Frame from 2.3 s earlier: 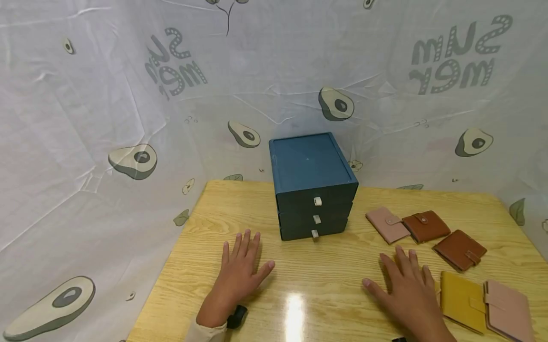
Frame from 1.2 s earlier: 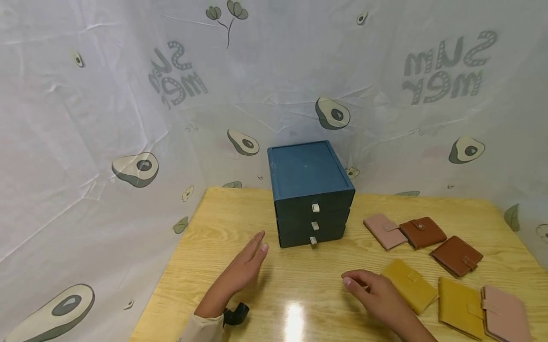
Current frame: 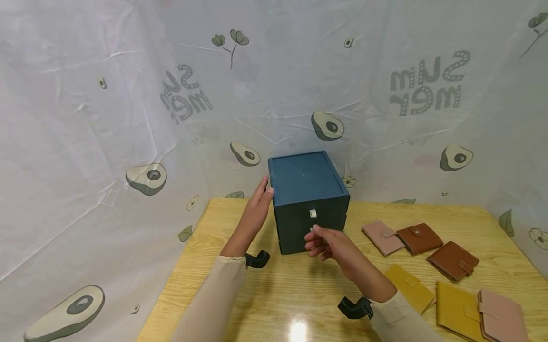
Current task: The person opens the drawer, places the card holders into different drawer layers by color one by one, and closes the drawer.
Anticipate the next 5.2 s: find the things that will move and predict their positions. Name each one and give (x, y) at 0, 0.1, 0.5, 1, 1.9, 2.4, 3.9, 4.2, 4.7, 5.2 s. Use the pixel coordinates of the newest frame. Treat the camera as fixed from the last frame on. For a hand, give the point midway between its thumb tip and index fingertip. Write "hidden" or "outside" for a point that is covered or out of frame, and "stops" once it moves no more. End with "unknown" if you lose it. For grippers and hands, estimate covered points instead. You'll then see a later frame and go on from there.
dark blue top drawer: (312, 209) (312, 209) (312, 209) (312, 208) (313, 209) (315, 218) (327, 255) (329, 260) (330, 266) (330, 269)
right hand: (303, 233) (303, 231) (303, 223) (301, 217) (301, 219) (303, 228) (314, 267) (316, 272) (317, 277) (313, 291)

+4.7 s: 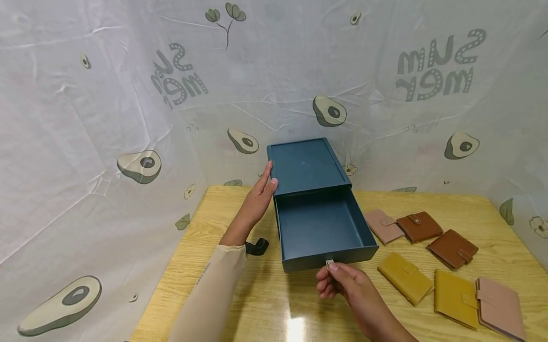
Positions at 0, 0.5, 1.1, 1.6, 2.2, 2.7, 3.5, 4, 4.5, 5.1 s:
yellow card holder: (406, 278) (406, 278) (406, 278) (406, 278) (379, 267) (380, 265) (385, 236) (371, 213) (345, 209) (325, 214)
right hand: (316, 269) (313, 282) (347, 272) (370, 264) (375, 266) (376, 263) (377, 233) (363, 210) (338, 205) (315, 212)

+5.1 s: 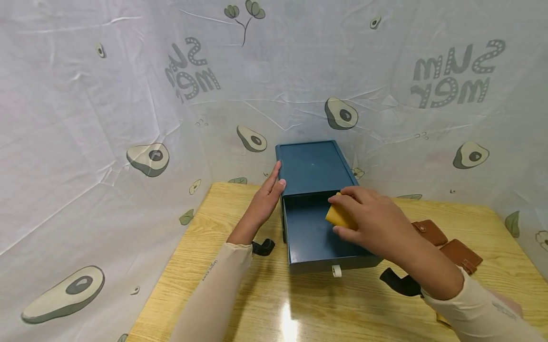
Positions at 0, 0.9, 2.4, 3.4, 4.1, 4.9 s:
yellow card holder: (341, 217) (323, 224) (323, 238) stops
yellow card holder: (443, 319) (443, 319) (443, 319) (443, 319) (443, 319) (442, 290)
right hand: (326, 214) (307, 221) (371, 214) (413, 268) (421, 287) (426, 289)

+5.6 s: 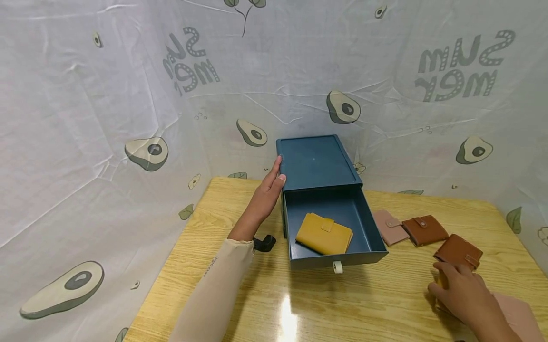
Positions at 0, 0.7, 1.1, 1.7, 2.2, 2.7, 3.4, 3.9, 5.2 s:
yellow card holder: (444, 281) (437, 250) (422, 231) (397, 216) (374, 211) (347, 213) (331, 223) (332, 224) (343, 225)
right hand: (423, 273) (417, 240) (400, 223) (376, 208) (354, 202) (329, 203) (316, 208) (318, 209) (321, 287)

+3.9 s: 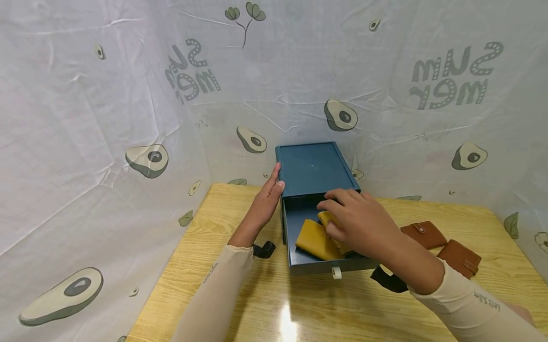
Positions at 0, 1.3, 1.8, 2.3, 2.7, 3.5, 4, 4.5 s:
dark blue top drawer: (336, 265) (336, 265) (336, 265) (336, 265) (335, 265) (334, 263) (332, 246) (329, 230)
right hand: (317, 214) (321, 291) (322, 299) (321, 286) (323, 280) (323, 276) (319, 259) (317, 242)

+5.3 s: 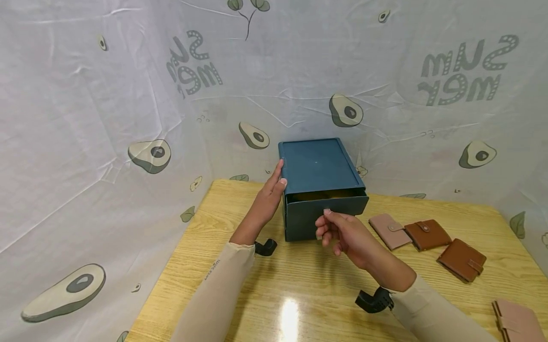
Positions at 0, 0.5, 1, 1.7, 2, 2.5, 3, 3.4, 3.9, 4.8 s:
dark blue middle drawer: (308, 222) (308, 222) (308, 222) (308, 222) (308, 222) (330, 218) (327, 216) (328, 220) (333, 232) (344, 270)
right hand: (314, 219) (312, 211) (313, 208) (314, 227) (313, 233) (311, 228) (311, 227) (313, 231) (315, 245) (321, 278)

